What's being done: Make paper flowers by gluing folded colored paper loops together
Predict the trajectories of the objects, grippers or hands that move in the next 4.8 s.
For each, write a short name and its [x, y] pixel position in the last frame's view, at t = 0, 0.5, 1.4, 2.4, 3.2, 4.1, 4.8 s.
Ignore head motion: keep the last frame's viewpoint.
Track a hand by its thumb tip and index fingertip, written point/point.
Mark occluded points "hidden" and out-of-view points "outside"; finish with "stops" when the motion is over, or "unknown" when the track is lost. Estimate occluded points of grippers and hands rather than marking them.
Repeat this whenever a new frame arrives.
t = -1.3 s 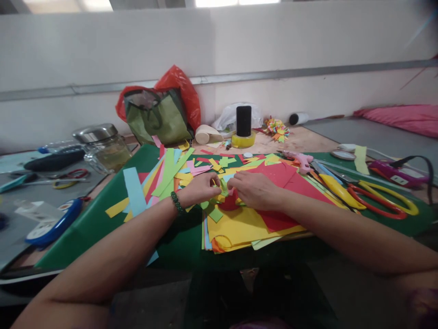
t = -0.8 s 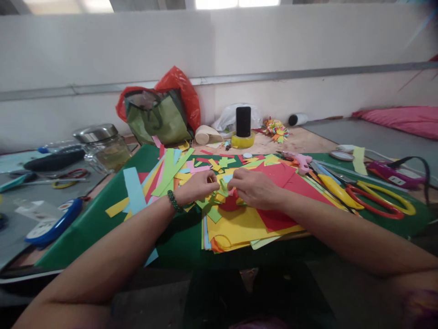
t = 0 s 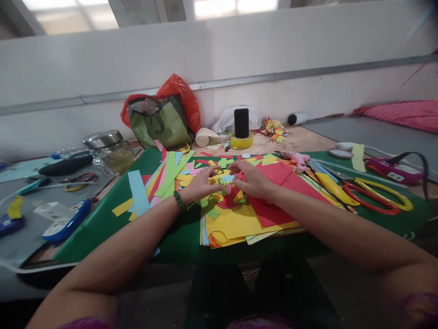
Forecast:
right hand: [235, 180]/[228, 172] [234, 179]/[228, 172] [229, 180]/[228, 172] [239, 163]/[237, 164] [236, 143]/[238, 149] [236, 147]/[236, 145] [239, 147]/[237, 142]

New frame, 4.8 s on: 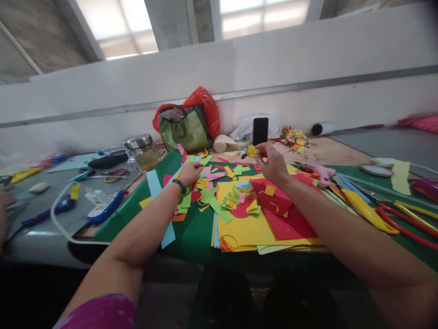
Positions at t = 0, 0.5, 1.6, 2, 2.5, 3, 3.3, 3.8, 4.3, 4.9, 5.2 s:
red paper strip: hidden hidden hidden hidden hidden hidden hidden [223, 160] [222, 159] [236, 155] [235, 157]
left hand: [204, 168]/[205, 169] [208, 169]/[206, 171] [214, 166]/[214, 167] stops
right hand: [257, 155]/[255, 150] [255, 156]/[253, 152] [263, 151]/[258, 148] [263, 152]/[257, 150] [261, 151]/[257, 150] [263, 151]/[258, 148] [268, 146]/[264, 144] [266, 147]/[263, 145] [263, 149]/[261, 148] [248, 152]/[247, 146] [244, 165]/[239, 156]

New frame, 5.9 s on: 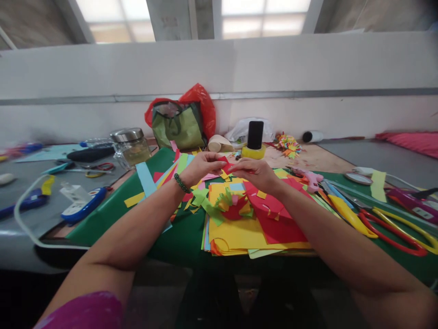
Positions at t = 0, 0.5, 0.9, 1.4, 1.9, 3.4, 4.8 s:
red paper strip: [225, 165] [231, 168] [232, 168] [233, 171] [234, 169] [210, 141] [244, 172]
left hand: [231, 166]/[227, 164] [233, 167]/[234, 170] [237, 172]/[234, 173] [237, 173]/[234, 172] [239, 164]/[234, 168] [216, 144]/[209, 145] [245, 178]/[240, 179]
right hand: [231, 172]/[228, 175] [232, 172]/[235, 178] [231, 173]/[238, 180] [231, 173]/[237, 164] [233, 171]/[236, 159] [252, 152]/[251, 144] [319, 192]/[337, 201]

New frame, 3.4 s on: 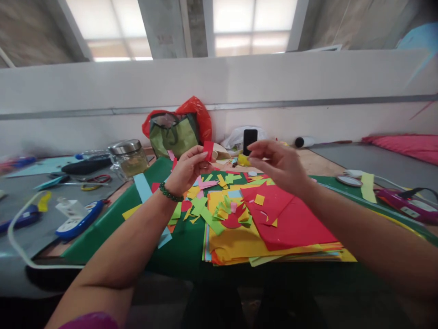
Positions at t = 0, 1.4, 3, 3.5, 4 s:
red paper strip: [208, 151] [241, 181] [249, 191] [257, 219] [259, 223]
pink hot glue gun: [306, 184] [306, 184] [312, 170] [351, 176] [326, 218]
left hand: [214, 154]/[207, 155] [243, 186]/[238, 187] [249, 198]/[250, 186] [255, 227]/[263, 227] [256, 225]/[258, 228]
right hand: [248, 161]/[247, 154] [315, 195]/[332, 204] [308, 175]/[313, 180] [326, 175]/[344, 189] [313, 232]/[327, 238]

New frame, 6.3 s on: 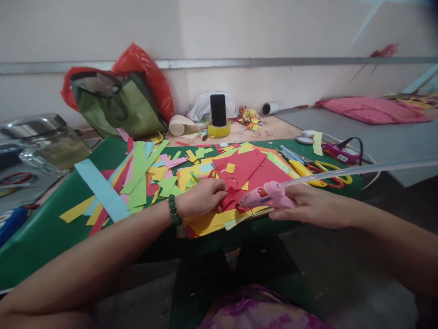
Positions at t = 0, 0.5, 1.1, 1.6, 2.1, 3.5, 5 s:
red paper strip: [231, 198] [229, 198] [230, 198] [222, 166] [235, 172] [231, 182] [211, 164]
pink hot glue gun: [269, 196] [285, 185] [277, 141] stops
left hand: [228, 193]/[222, 199] [228, 194]/[222, 199] [234, 197]/[221, 199] [226, 167]/[216, 170] [232, 178]/[225, 185] [236, 185]/[224, 179] [215, 166]/[212, 164]
right hand: [265, 212]/[284, 213] [278, 202]/[295, 207] [267, 142]/[274, 154] [257, 166]/[264, 184] [235, 174]/[240, 184] [229, 181]/[232, 185] [212, 159]/[216, 162]

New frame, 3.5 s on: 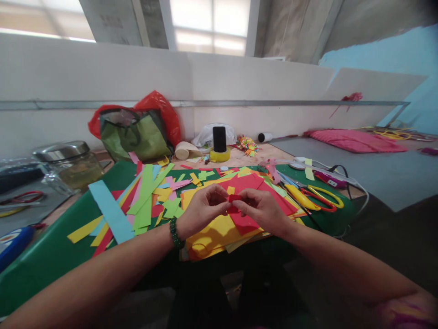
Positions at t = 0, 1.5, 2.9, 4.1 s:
red paper strip: [233, 204] [215, 187] [222, 193] [218, 172]
left hand: [238, 206]/[227, 201] [219, 189]/[216, 187] [224, 197]/[223, 197] [220, 175]/[215, 172]
right hand: [231, 202]/[234, 206] [217, 183]/[220, 185] [225, 192]/[227, 195] [332, 230]/[325, 227]

